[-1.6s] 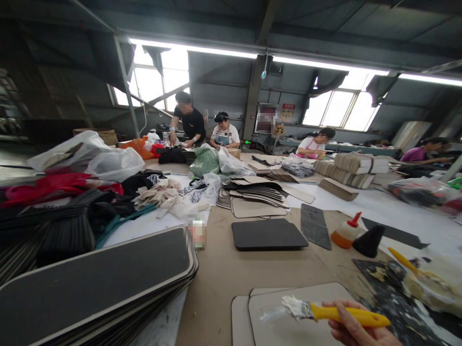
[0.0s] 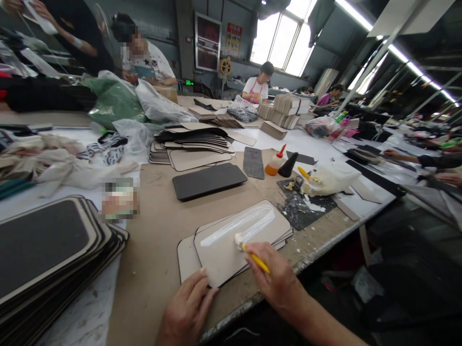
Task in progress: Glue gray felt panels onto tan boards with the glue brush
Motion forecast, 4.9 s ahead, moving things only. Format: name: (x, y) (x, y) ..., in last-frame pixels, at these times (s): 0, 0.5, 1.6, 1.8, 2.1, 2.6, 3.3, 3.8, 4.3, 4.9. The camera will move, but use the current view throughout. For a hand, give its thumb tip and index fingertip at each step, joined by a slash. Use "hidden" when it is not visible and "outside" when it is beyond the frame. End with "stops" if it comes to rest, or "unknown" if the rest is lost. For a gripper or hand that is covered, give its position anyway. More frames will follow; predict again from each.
yellow-handled glue brush: (252, 255) (281, 244) (275, 222) (300, 219) (289, 226) (237, 229) (260, 239) (284, 234) (250, 170) (242, 175)
left hand: (210, 292)/(211, 282) (211, 291)/(212, 284) (210, 298)/(213, 283) (210, 297)/(212, 282) (207, 294)/(211, 282) (208, 294)/(210, 281) (203, 294)/(207, 278) (201, 292)/(207, 280) (195, 245)/(191, 230) (202, 198)/(205, 189)
right hand: (252, 256)/(244, 250) (281, 244)/(279, 242) (276, 223)/(274, 221) (297, 217)/(296, 217) (286, 224)/(285, 223) (241, 227)/(237, 227) (261, 240)/(255, 237) (282, 234)/(279, 232) (249, 171)/(249, 175) (242, 176)/(243, 178)

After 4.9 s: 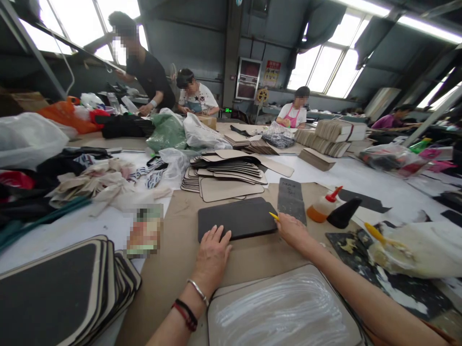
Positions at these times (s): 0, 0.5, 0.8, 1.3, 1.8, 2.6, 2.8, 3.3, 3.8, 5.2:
yellow-handled glue brush: (277, 219) (287, 213) (282, 210) (276, 198) (405, 236) (423, 329) (416, 337) (358, 305) (348, 307) (347, 300)
gray felt panel: (238, 218) (241, 218) (240, 217) (237, 210) (256, 228) outside outside (286, 332) (280, 334) (284, 325)
left hand: (226, 245)/(231, 233) (226, 242)/(230, 234) (228, 245)/(231, 233) (224, 237)/(217, 215) (187, 245)/(179, 225) outside outside outside outside outside
right hand: (277, 221)/(277, 222) (277, 216)/(283, 223) (274, 211)/(274, 216) (260, 197)/(265, 205) (335, 231)/(314, 218) (381, 321)/(372, 312) (371, 329)/(362, 315) (345, 303)/(351, 309) (339, 308)/(341, 312) (336, 303)/(340, 310)

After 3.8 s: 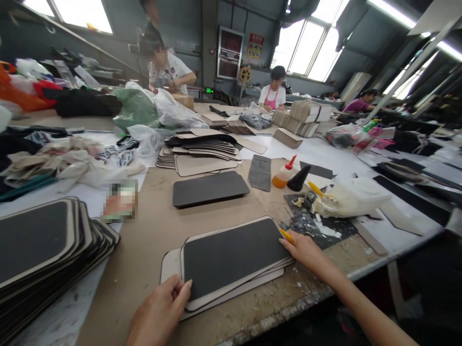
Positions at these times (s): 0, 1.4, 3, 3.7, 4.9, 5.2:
yellow-handled glue brush: (289, 238) (290, 235) (281, 241) (284, 253) (278, 250) (275, 246)
tan board: (237, 263) (236, 257) (217, 267) (200, 267) (199, 270) (198, 270)
gray felt panel: (235, 257) (240, 251) (218, 266) (216, 262) stops
left hand: (188, 282)/(180, 302) (185, 277)/(182, 280) (173, 278)/(160, 291) (156, 277)/(152, 288) (152, 287)/(137, 301) (152, 291)/(135, 302)
right hand: (283, 239)/(285, 243) (282, 238)/(286, 243) (273, 243)/(277, 244) (261, 245)/(274, 254) (263, 252)/(271, 258) (261, 253)/(271, 259)

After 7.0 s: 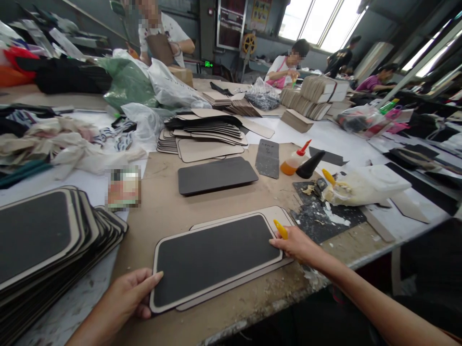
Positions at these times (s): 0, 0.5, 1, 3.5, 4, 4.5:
yellow-handled glue brush: (284, 235) (299, 220) (238, 179) (338, 180) (345, 197) (356, 222)
tan board: (218, 259) (231, 237) (128, 191) hidden outside outside
gray felt panel: (217, 257) (231, 235) (127, 188) hidden outside outside
tan board: (273, 214) (273, 214) (273, 214) (273, 214) (255, 245) (250, 256)
left hand: (170, 271)/(158, 291) (164, 258)/(156, 274) unknown
right hand: (270, 240)/(277, 246) (280, 224)/(290, 229) (179, 173)/(206, 180) (349, 185)/(345, 185) unknown

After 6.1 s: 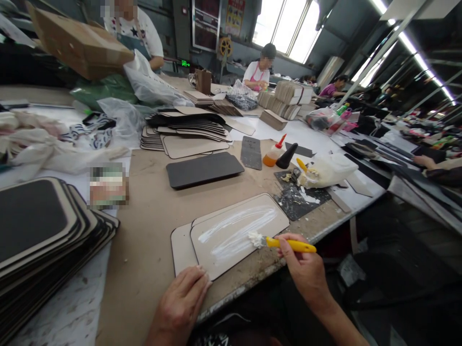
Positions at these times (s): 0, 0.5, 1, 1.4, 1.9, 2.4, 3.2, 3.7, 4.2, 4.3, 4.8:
yellow-handled glue brush: (282, 243) (273, 238) (237, 240) (269, 206) (284, 202) (231, 278) (306, 215) (271, 203) (260, 212) (234, 224) (270, 213)
right hand: (280, 241)/(278, 241) (269, 239)/(267, 237) (237, 238)/(233, 238) (269, 203)/(268, 205) (281, 200)/(280, 202) (232, 281)/(222, 281) (303, 212)/(301, 213) (274, 197)/(271, 200) (258, 211)/(256, 212) (239, 219)/(236, 221) (265, 209)/(266, 211)

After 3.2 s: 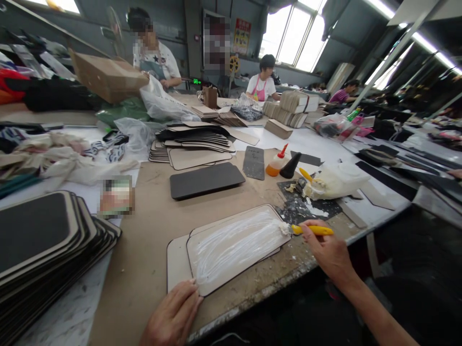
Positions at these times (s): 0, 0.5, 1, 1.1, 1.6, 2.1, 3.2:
yellow-handled glue brush: (306, 230) (268, 216) (254, 226) (225, 238) (265, 228) (284, 197) (245, 171)
left hand: (191, 308)/(201, 295) (192, 308)/(202, 295) (195, 301)/(203, 292) (195, 300)/(203, 294) (193, 300)/(201, 293) (183, 282)/(190, 280) (184, 193)/(183, 190)
right hand: (302, 227)/(302, 228) (270, 210)/(269, 213) (251, 225)/(251, 226) (230, 233)/(229, 235) (259, 223)/(261, 225) (271, 192)/(278, 202) (236, 179)/(243, 177)

